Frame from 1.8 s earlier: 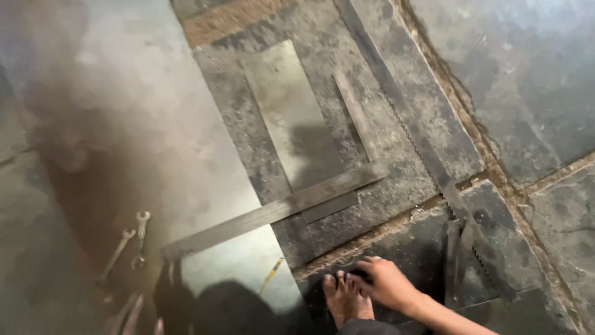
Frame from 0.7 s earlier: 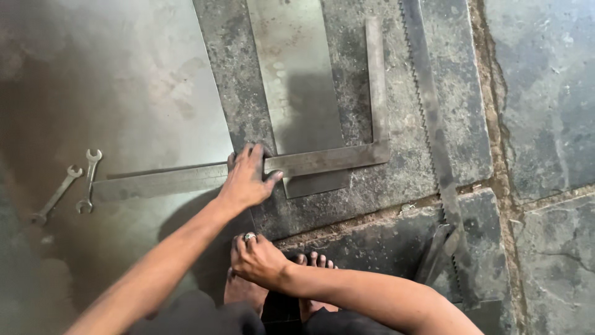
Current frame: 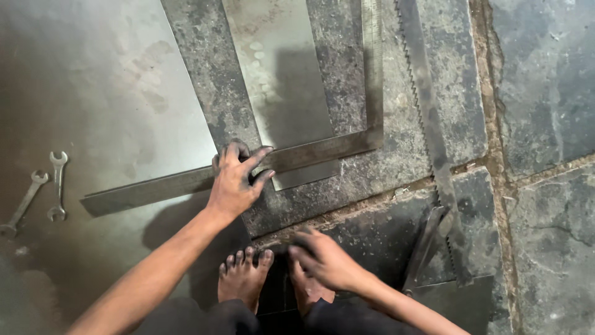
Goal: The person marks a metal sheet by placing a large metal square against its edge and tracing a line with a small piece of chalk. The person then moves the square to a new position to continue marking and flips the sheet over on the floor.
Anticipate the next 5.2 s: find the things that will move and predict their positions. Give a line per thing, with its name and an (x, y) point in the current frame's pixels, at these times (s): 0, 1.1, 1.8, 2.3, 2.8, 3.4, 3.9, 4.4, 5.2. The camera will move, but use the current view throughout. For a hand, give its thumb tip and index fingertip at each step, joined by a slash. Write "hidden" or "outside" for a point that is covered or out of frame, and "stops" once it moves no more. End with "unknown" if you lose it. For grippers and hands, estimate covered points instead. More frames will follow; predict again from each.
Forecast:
large L-shaped metal square: (251, 167) (253, 168) (255, 168) (251, 165) (238, 142) (234, 150) (226, 168) (216, 173) (254, 165)
narrow rectangular metal sheet: (279, 76) (279, 76) (279, 76) (279, 76) (310, 79) (332, 84) (320, 91) stops
thin yellow marking stick: hidden (329, 168) (327, 166) hidden hidden (366, 148) (367, 145) hidden hidden
left hand: (271, 176)/(269, 151) (274, 175)/(271, 150) (273, 175)/(271, 150) (275, 168)/(270, 144) (247, 149)/(229, 136) (239, 161)/(221, 144) (233, 177)/(218, 161) (241, 182)/(230, 158) (285, 173)/(280, 149)
right hand: (291, 250)/(291, 239) (329, 170)/(328, 160) (330, 170)/(327, 159) (322, 217)/(321, 209) (311, 174)/(365, 138) (338, 162)/(373, 148) (349, 153)/(369, 144) (393, 168)/(408, 161) (393, 172)/(405, 162)

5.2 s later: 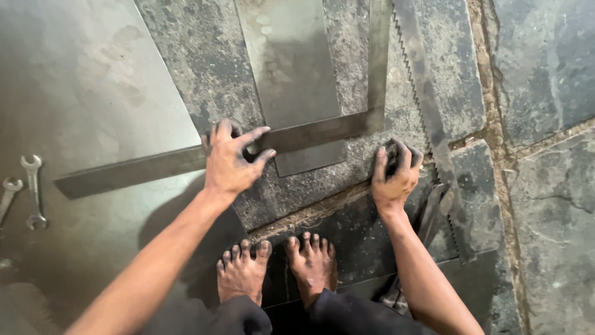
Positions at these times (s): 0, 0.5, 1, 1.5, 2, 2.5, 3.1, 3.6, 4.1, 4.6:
large L-shaped metal square: (240, 149) (244, 148) (244, 152) (249, 154) (248, 154) (246, 157) (252, 158) (252, 153) stops
thin yellow marking stick: hidden hidden (358, 166) (341, 156) (339, 156) (336, 156) (331, 155) (327, 154) (316, 158) (304, 161)
left hand: (273, 156)/(266, 131) (281, 155)/(273, 130) (277, 159)/(270, 131) (281, 162)/(274, 135) (281, 165)/(275, 136) (280, 164)/(273, 138) (283, 169)/(276, 143) (283, 158)/(276, 132) (285, 153)/(279, 125) (287, 158)/(281, 132)
right hand: (384, 150)/(396, 139) (390, 152)/(394, 140) (357, 173)/(358, 158) (340, 159)/(342, 148) (340, 160)/(340, 148) (338, 159)/(336, 148) (337, 179)/(343, 170) (329, 156)/(327, 145) (323, 201)/(327, 190) (308, 165)/(305, 154)

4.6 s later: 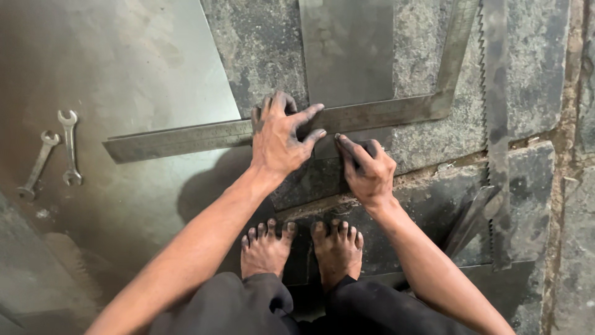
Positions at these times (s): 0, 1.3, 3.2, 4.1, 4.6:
large L-shaped metal square: (290, 127) (297, 123) hidden (281, 28) (278, 21)
left hand: (322, 136)/(320, 107) (308, 134)/(324, 104) unknown

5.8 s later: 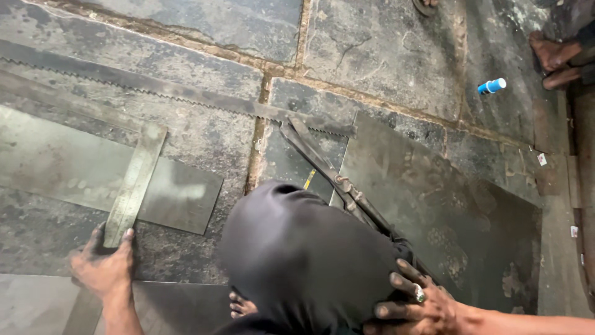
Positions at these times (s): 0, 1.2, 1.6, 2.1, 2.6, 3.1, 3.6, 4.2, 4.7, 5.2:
large L-shaped metal square: (115, 237) (107, 257) (109, 251) (117, 259) (114, 257) (114, 252) (112, 250) stops
thin yellow marking stick: (310, 179) (310, 179) (310, 179) (313, 205) (302, 179) (228, 190) (188, 174) (170, 169) (168, 171) hidden
left hand: (133, 235)/(104, 237) (129, 244)/(99, 240) (130, 243)/(100, 241) (139, 239)/(111, 232) (139, 239)/(112, 229) (141, 233)/(114, 222) (140, 230)/(113, 219) (139, 229)/(112, 217) (139, 231)/(111, 220) (139, 234)/(110, 223)
right hand: (387, 331)/(367, 321) (255, 292)/(241, 277) (311, 216)/(298, 205) (326, 209)/(309, 197) (303, 187)/(293, 175) (232, 196)/(221, 194) (184, 178)/(174, 171) (171, 171)/(160, 166) (169, 171)/(156, 168) (208, 199)/(208, 194)

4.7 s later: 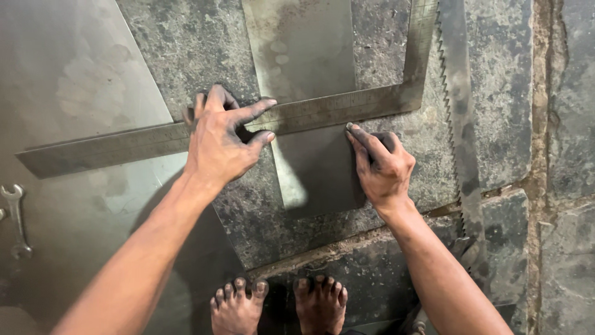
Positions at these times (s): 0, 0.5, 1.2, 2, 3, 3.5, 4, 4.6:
large L-shaped metal square: (238, 126) (237, 122) (229, 123) (235, 127) (241, 115) (238, 117) (239, 112) (177, 285)
thin yellow marking stick: (351, 131) hidden hidden (337, 134) (287, 136) (289, 133) hidden hidden
left hand: (271, 142)/(271, 105) (266, 141)/(267, 105) (264, 137)/(264, 100) (268, 138)/(270, 103) (274, 132)/(275, 98) (275, 129)/(275, 94) (273, 127)/(272, 92) (201, 293)/(192, 253)
right hand: (355, 136)/(355, 124) (340, 201)/(343, 192) (303, 261)/(304, 250) (333, 154)/(343, 152) (292, 157)/(289, 144) (293, 140)/(289, 128) (306, 194)/(322, 177) (294, 261)/(291, 230)

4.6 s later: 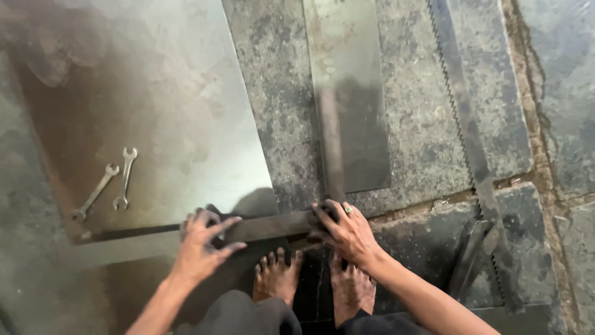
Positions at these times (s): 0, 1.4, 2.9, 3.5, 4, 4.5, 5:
large L-shaped metal square: (228, 235) (213, 219) (200, 98) (310, 119) (329, 163) (336, 148) (338, 143)
narrow rectangular metal sheet: (349, 79) (349, 79) (358, 83) (373, 78) stops
left hand: (244, 247)/(240, 214) (230, 229)/(214, 208) (230, 108)/(195, 77) (320, 64)/(278, 59) (274, 75)/(272, 45) (290, 35)/(288, 6) (291, 46)/(319, 25)
right hand: (318, 231)/(316, 203) (311, 225)/(312, 201) (331, 191)/(380, 155) (343, 240)/(369, 219) (357, 294)/(381, 286) (353, 280)/(377, 276) (354, 283)/(380, 279)

